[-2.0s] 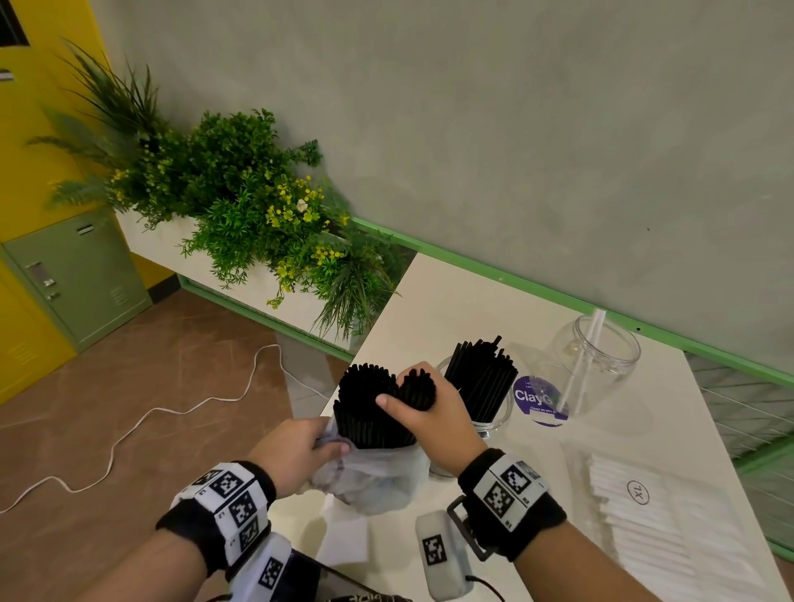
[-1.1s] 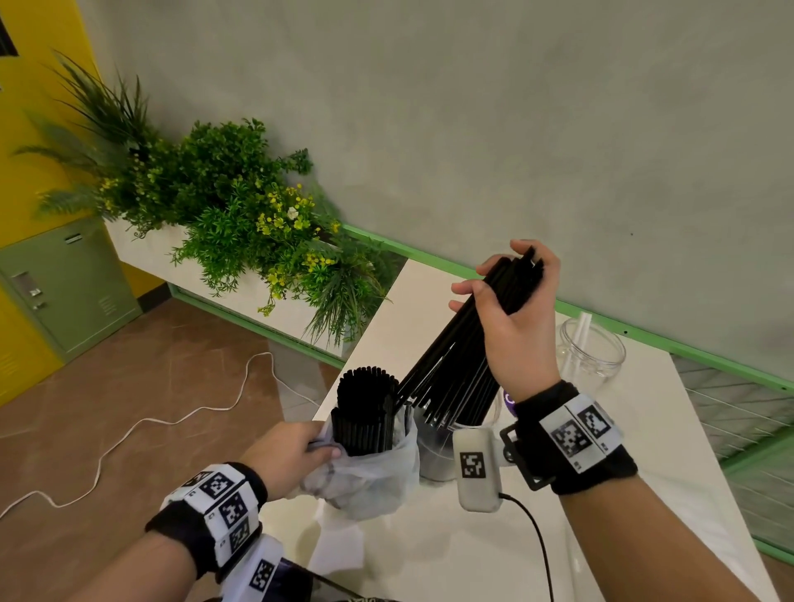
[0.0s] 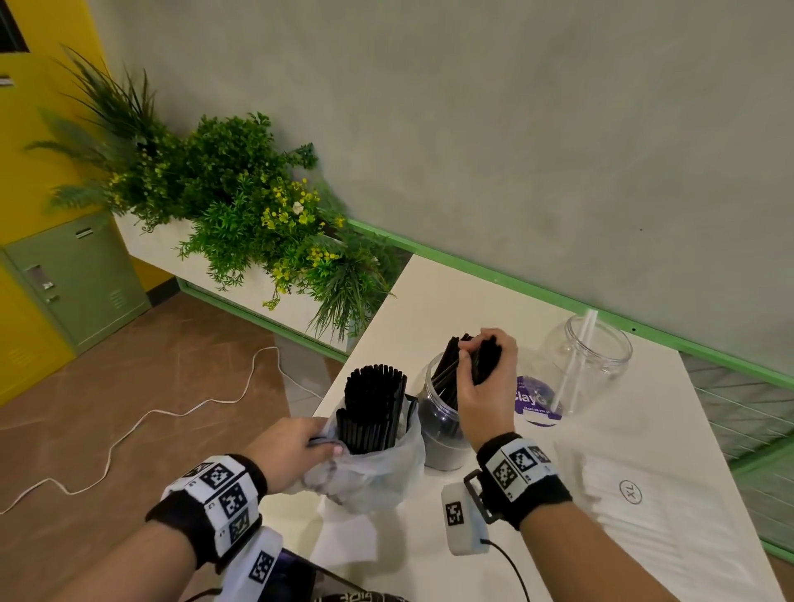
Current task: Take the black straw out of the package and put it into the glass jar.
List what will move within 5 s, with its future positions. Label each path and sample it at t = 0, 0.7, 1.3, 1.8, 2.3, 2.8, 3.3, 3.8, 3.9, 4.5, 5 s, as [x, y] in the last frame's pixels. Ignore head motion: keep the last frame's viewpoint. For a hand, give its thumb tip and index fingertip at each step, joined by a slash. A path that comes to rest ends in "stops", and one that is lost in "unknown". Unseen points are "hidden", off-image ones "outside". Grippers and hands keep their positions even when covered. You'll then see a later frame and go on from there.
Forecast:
right hand: [464, 353]/[480, 330] [477, 363]/[486, 350] [445, 393]/[443, 339] [449, 353]/[442, 358] [493, 365]/[489, 359] [462, 370]/[452, 366] [455, 350]/[443, 322] [484, 393]/[465, 369] [494, 387]/[480, 374] [482, 375]/[487, 337] [443, 353]/[451, 343]

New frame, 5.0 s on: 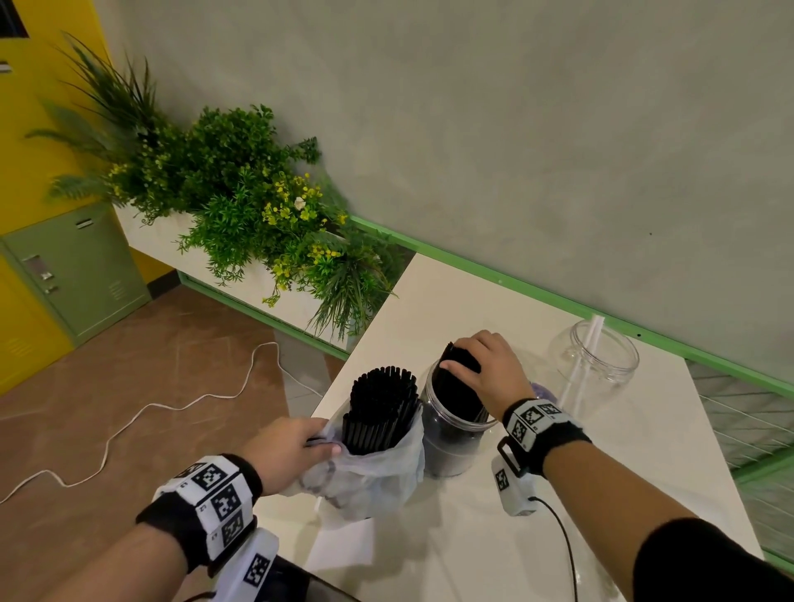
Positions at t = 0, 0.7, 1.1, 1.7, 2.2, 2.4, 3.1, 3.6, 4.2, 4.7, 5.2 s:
clear plastic bag of black straws: [371, 469] [370, 464] [368, 461] [370, 459] [371, 457] [370, 457] [370, 462] [370, 469] [360, 484] [369, 484] [377, 484]
bunch of black straws: hidden hidden hidden hidden hidden hidden hidden hidden [383, 429] [416, 417] [450, 369]
left hand: [338, 448]/[315, 456] [334, 440]/[314, 451] [332, 433]/[305, 443] [332, 434]/[306, 444] [334, 433]/[308, 443] [333, 432]/[308, 443] [332, 438]/[306, 448] [331, 444]/[306, 459] [335, 462]/[331, 476] [340, 465]/[333, 467] [346, 460]/[322, 465]
right hand: [445, 359]/[454, 348] [449, 377]/[450, 342] [466, 376]/[465, 341] [446, 352]/[445, 323] [464, 326]/[460, 320] [485, 343]/[479, 330] [446, 348]/[450, 340] [431, 365]/[439, 330] [350, 457]/[377, 424] [377, 416]/[401, 415] [446, 316]/[454, 296]

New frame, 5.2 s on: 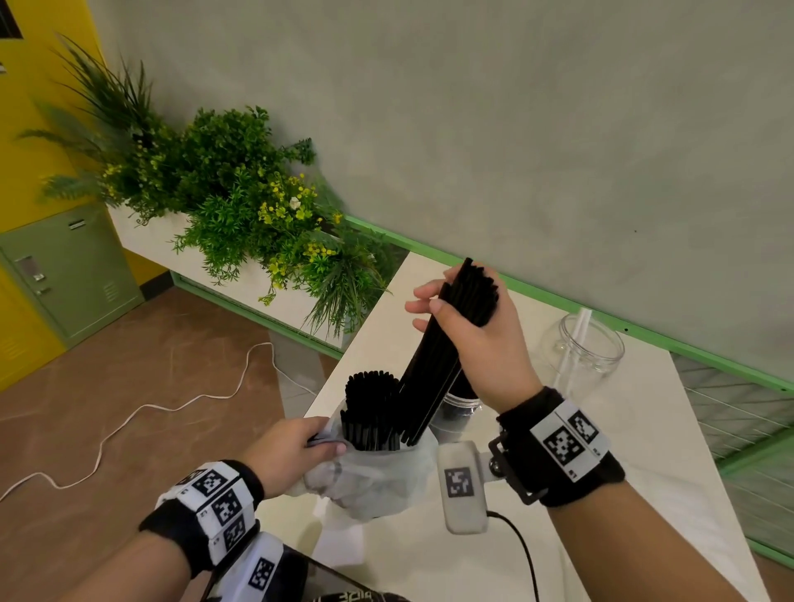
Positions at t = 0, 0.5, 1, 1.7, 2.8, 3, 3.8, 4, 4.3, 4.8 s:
bunch of black straws: [444, 351] [472, 339] [529, 311] [494, 338] [472, 369] hidden hidden hidden hidden hidden
right hand: [440, 302]/[447, 282] [477, 289]/[500, 231] [562, 261]/[608, 216] [515, 304]/[540, 274] [459, 373]/[460, 343] [475, 373]/[459, 350] [442, 330]/[445, 334] [448, 346]/[444, 345] [458, 361]/[460, 330] [484, 386]/[482, 373]

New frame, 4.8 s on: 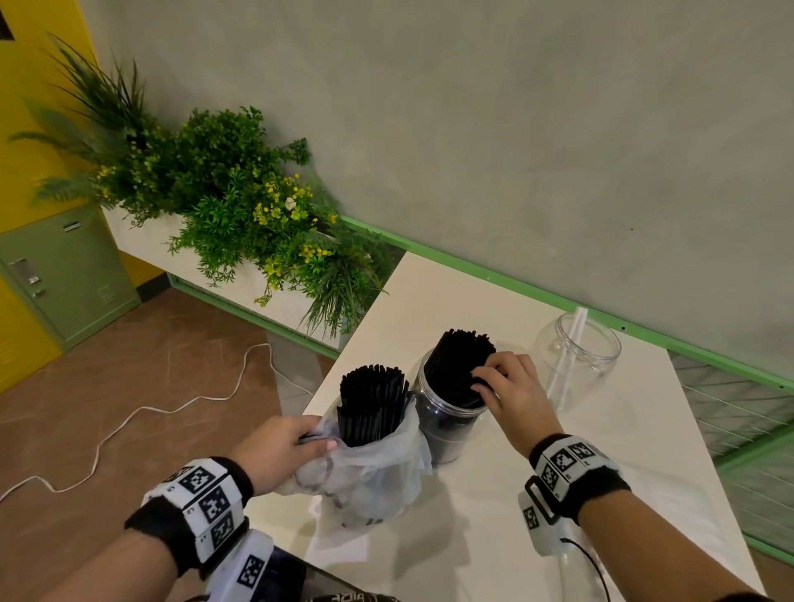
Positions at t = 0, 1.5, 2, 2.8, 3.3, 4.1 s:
left hand: [334, 440]/[314, 455] [336, 438]/[328, 447] [331, 442]/[320, 454] [330, 437]/[317, 451] [332, 434]/[332, 445] [332, 437]/[324, 448]
right hand: [479, 386]/[477, 374] [457, 341]/[448, 332] [463, 365]/[473, 329] [447, 344]/[465, 319] [437, 334]/[447, 327] [450, 324]/[457, 310]

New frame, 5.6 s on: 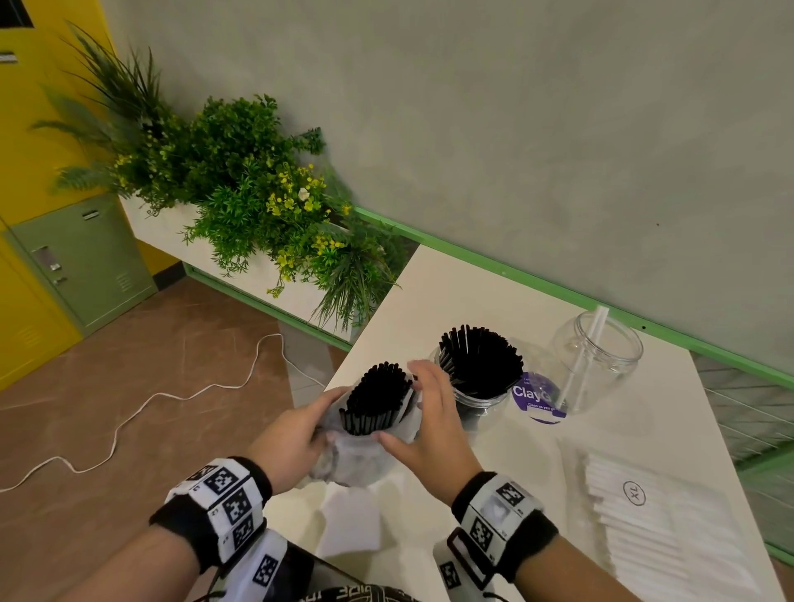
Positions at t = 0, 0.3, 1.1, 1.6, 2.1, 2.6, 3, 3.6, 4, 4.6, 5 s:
bunch of black straws: hidden [390, 408] [435, 351] [499, 310] [513, 348] [521, 326] [497, 346] [501, 364] [497, 364] hidden hidden
left hand: [325, 430]/[351, 383] [350, 434]/[347, 388] [355, 420]/[340, 378] stops
right hand: [376, 431]/[404, 367] [363, 429]/[378, 389] [434, 310]/[448, 294] [529, 260]/[578, 217] [535, 296]/[563, 255] [561, 282]/[600, 248] [493, 323]/[508, 303] [496, 366]/[516, 327] [506, 366]/[510, 328] [464, 384]/[471, 349] [452, 375]/[456, 320]

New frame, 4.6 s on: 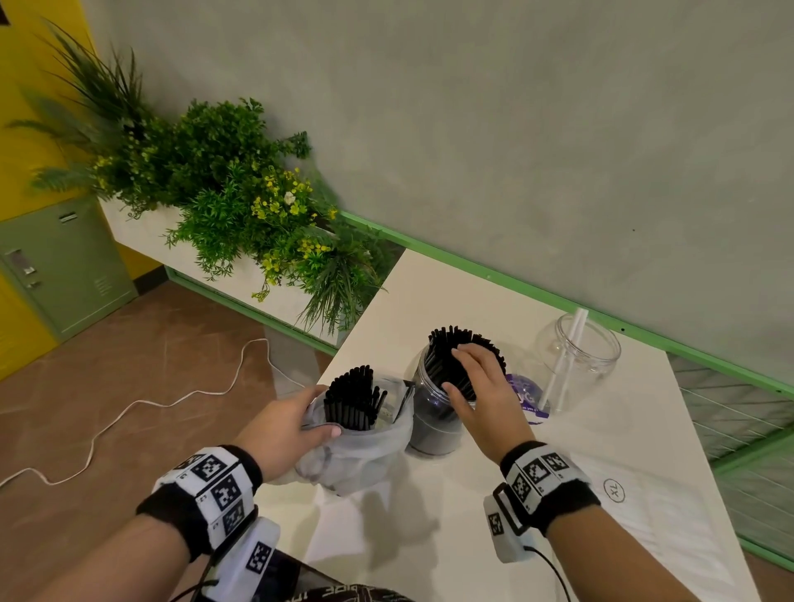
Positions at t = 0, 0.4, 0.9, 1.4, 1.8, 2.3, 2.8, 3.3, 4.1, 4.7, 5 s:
clear plastic bag of black straws: [357, 444] [357, 440] [354, 437] [356, 438] [358, 440] [357, 438] [352, 437] [338, 450] [360, 438] stops
bunch of black straws: hidden hidden hidden hidden hidden hidden hidden [363, 397] [444, 328] [503, 320] [477, 341]
left hand: [341, 423]/[333, 383] [339, 419]/[330, 382] [333, 418]/[319, 376] [338, 418]/[328, 380] [340, 421]/[329, 382] [337, 417]/[325, 379] [330, 416]/[319, 384] [323, 428]/[324, 406] [334, 414]/[326, 382] stops
right hand: [448, 385]/[454, 350] [436, 376]/[440, 322] [439, 327]/[447, 325] [469, 361]/[469, 326] [440, 363]/[442, 320] [427, 340]/[436, 315] [424, 331]/[436, 296] [332, 418]/[346, 391] [456, 277]/[471, 266] [520, 269]/[541, 257] [456, 323]/[477, 308]

